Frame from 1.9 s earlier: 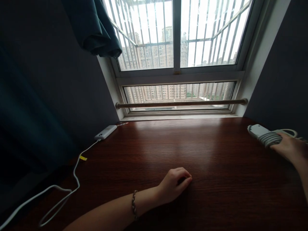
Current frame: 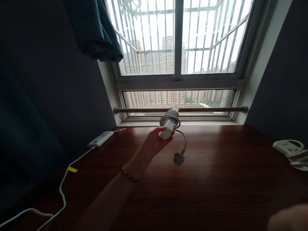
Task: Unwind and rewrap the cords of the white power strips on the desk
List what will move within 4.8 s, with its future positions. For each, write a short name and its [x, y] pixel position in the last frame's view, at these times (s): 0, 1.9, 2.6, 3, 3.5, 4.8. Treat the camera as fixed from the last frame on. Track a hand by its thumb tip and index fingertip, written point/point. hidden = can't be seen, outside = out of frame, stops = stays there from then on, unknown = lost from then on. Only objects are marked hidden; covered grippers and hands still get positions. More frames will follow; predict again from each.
white power strip with coiled grey cord: [170, 122] [165, 120] [168, 116] [184, 136] [174, 128] [170, 130]
left hand: [166, 128]/[169, 126] [160, 125]/[165, 122] [157, 126]/[168, 125] unknown

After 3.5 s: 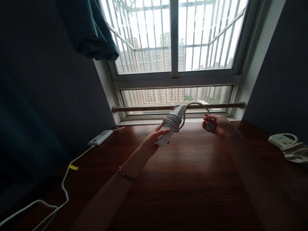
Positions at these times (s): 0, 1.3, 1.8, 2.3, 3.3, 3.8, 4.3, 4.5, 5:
white power strip with coiled grey cord: [171, 125] [168, 127] [161, 120] [189, 141] [179, 140] [180, 146] [182, 127] [167, 121] [171, 126]
right hand: [208, 116]/[207, 115] [236, 105]/[237, 112] [189, 124]/[187, 126] [183, 130]/[177, 127] [209, 111]/[203, 108] [195, 119]/[191, 109] unknown

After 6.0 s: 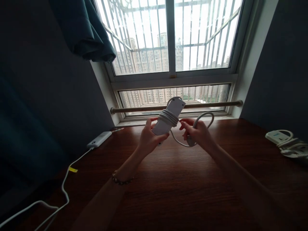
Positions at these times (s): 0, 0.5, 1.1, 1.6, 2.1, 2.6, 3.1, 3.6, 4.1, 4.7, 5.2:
white power strip with coiled grey cord: [168, 119] [177, 123] [179, 124] [176, 129] [170, 138] [166, 138] [150, 127] [145, 124] [160, 135] [181, 148] [161, 128]
left hand: [170, 134]/[160, 119] [179, 142]/[168, 121] [181, 144]/[166, 123] [180, 149]/[168, 121] [181, 144]/[175, 126] [175, 139]/[172, 128] [153, 121]/[160, 121] [147, 118]/[157, 116] [166, 137]/[161, 129] [176, 161]/[182, 134] [165, 128]/[162, 122]
right hand: [182, 122]/[181, 123] [176, 126]/[179, 123] [179, 121]/[182, 121] [179, 122]/[182, 121] [170, 133]/[174, 126] [175, 128]/[177, 128] [182, 154]/[177, 140] [172, 142]/[166, 137] [183, 134]/[183, 138] [179, 133]/[182, 137] [191, 123]/[191, 116]

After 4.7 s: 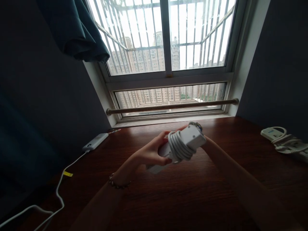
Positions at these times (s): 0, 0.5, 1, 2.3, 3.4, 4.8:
white power strip with coiled grey cord: [177, 148] [157, 129] [165, 134] [168, 138] [169, 135] [160, 131]
left hand: [172, 162]/[178, 135] [160, 129]/[158, 123] [171, 140]/[162, 126] [166, 131]/[161, 132] unknown
right hand: [175, 134]/[179, 138] [187, 123]/[187, 116] [169, 132]/[170, 122] [174, 129]/[176, 119] [175, 126]/[178, 119] [173, 127]/[171, 135]

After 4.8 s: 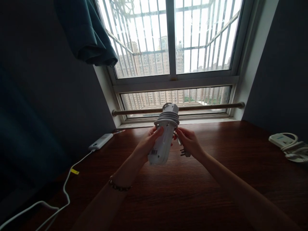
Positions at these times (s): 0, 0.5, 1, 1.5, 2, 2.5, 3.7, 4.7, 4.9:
white power strip with coiled grey cord: [164, 133] [167, 135] [169, 135] [169, 133] [171, 126] [170, 131] [176, 126] [166, 148] [164, 149]
right hand: [176, 130]/[174, 138] [174, 134]/[173, 140] [177, 132]/[176, 138] [176, 135]/[176, 129] [176, 129]/[177, 130] [180, 133]/[179, 128] [172, 135]/[179, 124] [174, 138]/[178, 122] [174, 138]/[175, 126]

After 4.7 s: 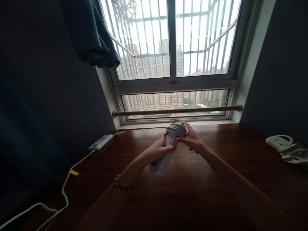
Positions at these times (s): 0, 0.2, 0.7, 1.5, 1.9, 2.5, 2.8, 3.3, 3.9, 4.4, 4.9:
white power strip with coiled grey cord: [167, 148] [166, 149] [163, 153] [159, 152] [157, 146] [151, 156] [150, 158] [150, 161] stops
left hand: [175, 146]/[172, 136] [174, 148]/[172, 139] [177, 146]/[176, 138] [165, 158]/[171, 132] [159, 155]/[165, 136] [152, 166]/[159, 155] [162, 160]/[165, 138] [167, 145]/[167, 140] [163, 141]/[162, 143] [163, 139]/[164, 142] [164, 144]/[164, 143]
right hand: [175, 139]/[179, 124] [175, 139]/[176, 128] [172, 141]/[178, 137] [193, 120]/[195, 127] [184, 129]/[190, 134] [172, 139]/[175, 141] [170, 146]/[175, 147] [170, 151]/[174, 147] [199, 127]/[194, 120] [177, 145]/[179, 145] [169, 148]/[178, 148]

